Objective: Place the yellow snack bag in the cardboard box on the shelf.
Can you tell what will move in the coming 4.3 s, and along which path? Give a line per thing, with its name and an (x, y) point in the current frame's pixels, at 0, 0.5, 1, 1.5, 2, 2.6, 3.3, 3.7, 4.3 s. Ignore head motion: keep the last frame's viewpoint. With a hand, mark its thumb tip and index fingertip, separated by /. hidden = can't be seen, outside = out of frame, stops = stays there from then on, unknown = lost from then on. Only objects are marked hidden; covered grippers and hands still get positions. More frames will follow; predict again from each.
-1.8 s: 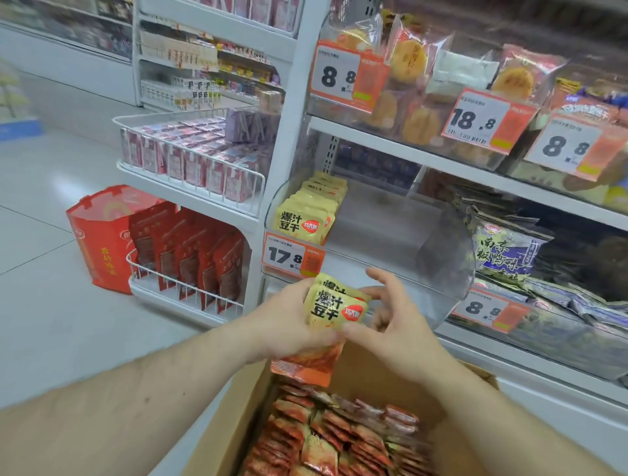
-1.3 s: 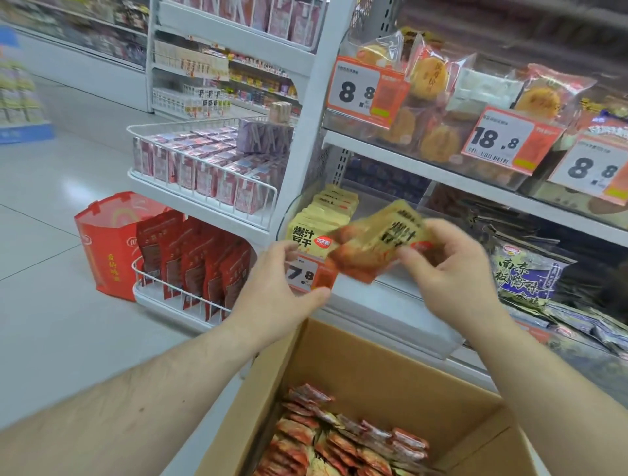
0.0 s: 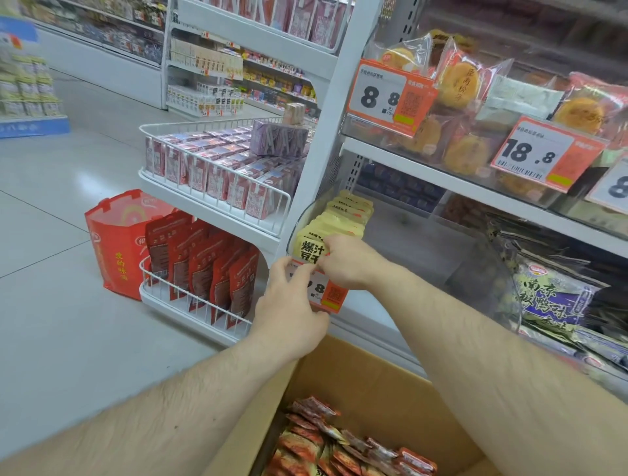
bunch of yellow snack bags: (316, 253) (323, 282) stops
clear plastic bin with price tag: (402, 285) (403, 279) (403, 301) (403, 298) (399, 300) (398, 301) (394, 305) (394, 304) (399, 301)
left hand: (325, 309)/(318, 261) (336, 241)/(301, 248) (327, 271)/(304, 257) (291, 273)/(333, 232) (289, 278)/(331, 232) (285, 277)/(321, 231) (300, 223)/(307, 229) (303, 222)/(311, 232) (303, 223)/(313, 231)
right hand: (322, 254)/(326, 261) (390, 315)/(386, 308) (396, 337)/(397, 334) (367, 198)/(332, 211) (366, 219)/(318, 245) (359, 226)/(315, 261) (374, 210)/(354, 242) (328, 208)/(335, 204) (329, 211)/(327, 221)

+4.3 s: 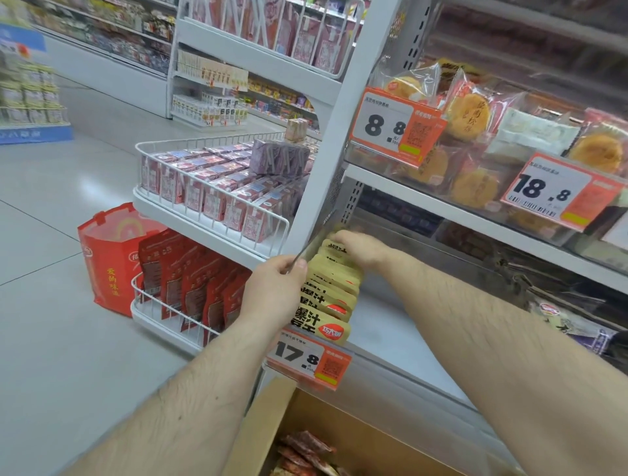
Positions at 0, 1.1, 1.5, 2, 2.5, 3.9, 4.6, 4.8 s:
clear plastic bin with price tag: (402, 343) (407, 346) (401, 344) (394, 347) (399, 341) (412, 349) (403, 310) (405, 322)
left hand: (302, 253)/(312, 262) (303, 254)/(310, 262) (303, 254)/(309, 265) (305, 255)/(310, 265) (304, 254)/(310, 262) (297, 281)/(324, 299) (328, 318)/(322, 316) (360, 393)/(338, 371)
right hand: (329, 238)/(327, 247) (369, 247)/(328, 272) (381, 240)/(328, 258) (390, 236)/(341, 253) (380, 253)/(332, 276) (373, 368)/(388, 341) (384, 339)/(390, 331) (385, 407)/(385, 402)

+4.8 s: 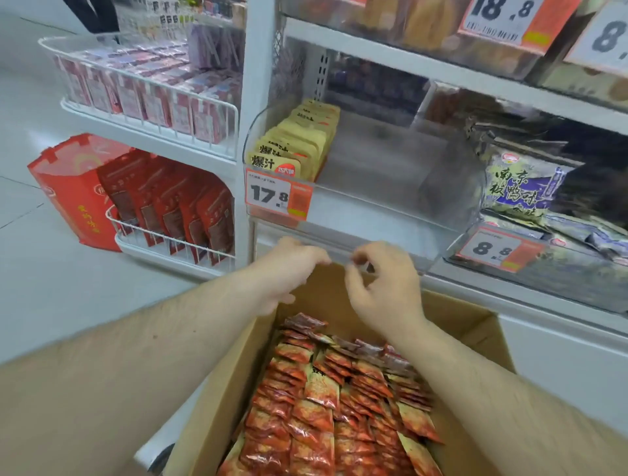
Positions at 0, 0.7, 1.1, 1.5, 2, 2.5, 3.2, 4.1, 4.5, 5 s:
bunch of yellow snack bags: hidden hidden (295, 310) (282, 313) (307, 314) (388, 298) (430, 271) (362, 145) (349, 143) (344, 145)
left hand: (328, 258)/(310, 248) (312, 321)/(303, 322) (293, 307)/(296, 308) (281, 308)/(280, 300) (303, 299)/(306, 302) (386, 294)/(396, 269) (369, 208)/(372, 205) (374, 213)/(379, 209) (370, 209)/(373, 215) (370, 211)/(374, 216)
right hand: (352, 266)/(352, 261) (313, 345)/(311, 349) (319, 347)/(315, 318) (291, 378)/(290, 372) (385, 335)/(398, 344) (403, 309)/(425, 284) (429, 279)/(424, 273) (366, 146)/(364, 148) (354, 146)/(356, 147) (352, 153)/(352, 157)

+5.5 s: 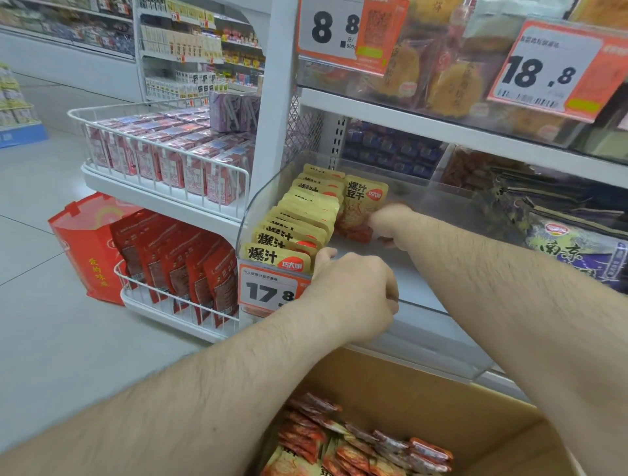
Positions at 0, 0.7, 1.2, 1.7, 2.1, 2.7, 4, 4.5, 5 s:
bunch of yellow snack bags: hidden hidden hidden (315, 432) (311, 430) (389, 448) (436, 261) (371, 212) (358, 209)
left hand: (397, 290)/(400, 291) (369, 435)/(382, 438) (332, 440)/(317, 444) (315, 440)/(314, 421) (311, 429)/(312, 411) (379, 375)/(403, 421) (354, 249)/(347, 234) (344, 294)/(333, 297) (345, 297)/(335, 295)
right hand: (368, 221)/(371, 225) (386, 474)/(384, 475) outside outside outside outside/(412, 471) (439, 272)/(458, 280) (371, 218)/(378, 216) (372, 211)/(365, 216)

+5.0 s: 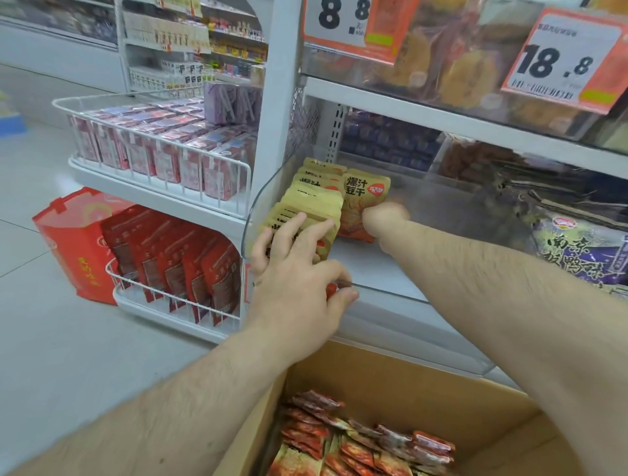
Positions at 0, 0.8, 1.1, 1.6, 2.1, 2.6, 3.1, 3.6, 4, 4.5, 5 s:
bunch of yellow snack bags: hidden hidden hidden hidden hidden outside outside (340, 455) (408, 470) (442, 468) (474, 408)
left hand: (356, 295)/(345, 293) (354, 291)/(347, 290) (387, 307)/(383, 287) unknown
right hand: (375, 206)/(368, 211) (372, 210)/(366, 218) (409, 215)/(403, 212) outside outside outside outside outside outside outside/(452, 432) (480, 414)/(474, 404)

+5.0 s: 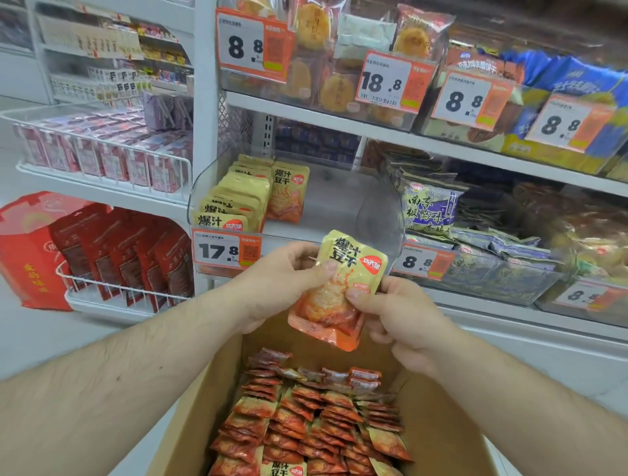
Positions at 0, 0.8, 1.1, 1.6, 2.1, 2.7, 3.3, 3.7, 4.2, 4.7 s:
bunch of yellow snack bags: (339, 290) (294, 199) (292, 200) stops
bunch of yellow snack bags: hidden hidden hidden hidden hidden hidden (309, 361) (309, 369) (298, 362) (321, 329)
left hand: (335, 265)/(335, 257) (283, 256)/(281, 250) (284, 257)/(281, 251) (283, 255)/(282, 248) (293, 256)/(294, 244) (287, 406)/(285, 401) (302, 340)/(297, 366) (305, 373)/(312, 355) (292, 365)/(307, 342) (318, 307)/(335, 312)
right hand: (345, 295)/(342, 290) (293, 201)/(300, 200) (291, 201)/(296, 202) (292, 201)/(293, 204) (308, 197)/(311, 196) outside (338, 383)/(334, 376) outside/(395, 467) (381, 369)/(385, 371) (337, 362)/(329, 353)

